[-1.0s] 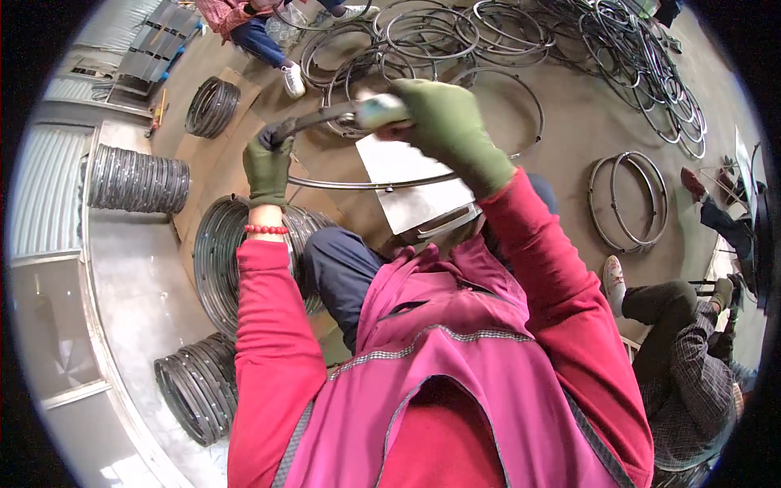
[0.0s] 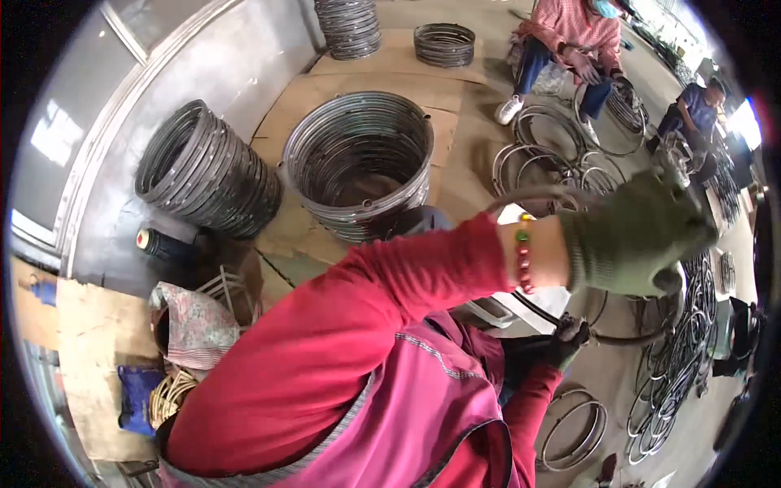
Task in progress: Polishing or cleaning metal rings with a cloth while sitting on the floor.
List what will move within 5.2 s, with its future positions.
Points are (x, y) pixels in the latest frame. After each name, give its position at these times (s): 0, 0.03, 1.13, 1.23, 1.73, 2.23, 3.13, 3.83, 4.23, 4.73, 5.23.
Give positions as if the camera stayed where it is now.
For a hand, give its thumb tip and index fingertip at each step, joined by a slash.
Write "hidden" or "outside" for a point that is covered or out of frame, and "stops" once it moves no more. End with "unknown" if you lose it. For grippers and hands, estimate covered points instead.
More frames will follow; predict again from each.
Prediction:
large metal ring: (586, 268) (588, 271) (591, 292) (591, 292) (544, 271) (577, 198) (412, 153) (371, 149) (370, 153) (375, 165) (374, 157)
patterned polishing cloth: (567, 328) (572, 331) (696, 340) (703, 311) (635, 203) (707, 207) (486, 210) (426, 192) (419, 196) (471, 215) (547, 303)
left hand: (661, 281)/(689, 234) (665, 280)/(696, 224) (507, 261)/(515, 283) (498, 259)/(506, 277) (523, 267)/(526, 279) (510, 236)/(515, 246) (326, 159)/(328, 162) (293, 145)/(288, 148) (289, 154)/(285, 153) (296, 156)/(289, 159) (329, 142)/(316, 130)
right hand: (584, 328)/(586, 323) (579, 324)/(579, 322) (684, 326)/(704, 318) (698, 294)/(706, 294) (655, 176)/(644, 121) (696, 207)/(729, 168) (473, 226)/(472, 218) (416, 189)/(415, 193) (411, 199)/(409, 198) (469, 210)/(467, 214) (552, 290)/(545, 292)

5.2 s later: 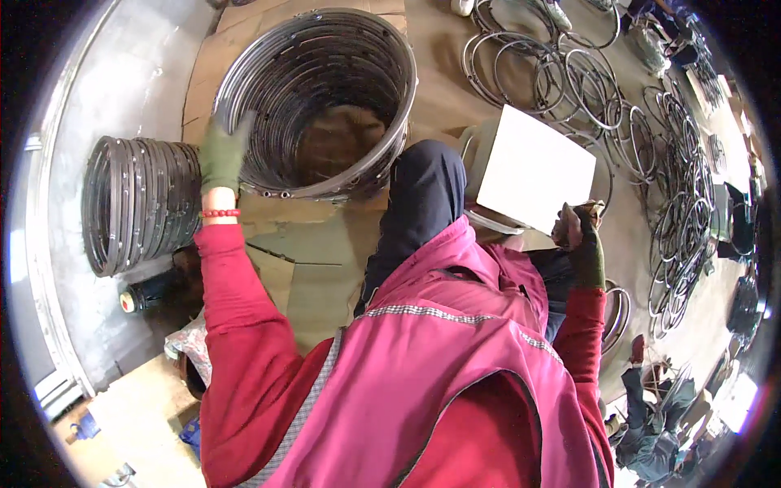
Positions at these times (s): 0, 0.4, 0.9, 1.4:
patterned polishing cloth: (570, 226) (555, 240) (559, 252) (556, 253)
left hand: (251, 112)/(228, 104) (363, 174)/(338, 157) (351, 169)/(337, 156) (393, 139)/(363, 114)
right hand: (573, 211)/(565, 212) (550, 237)/(551, 236) (550, 258)/(558, 240) (546, 260)/(550, 242)

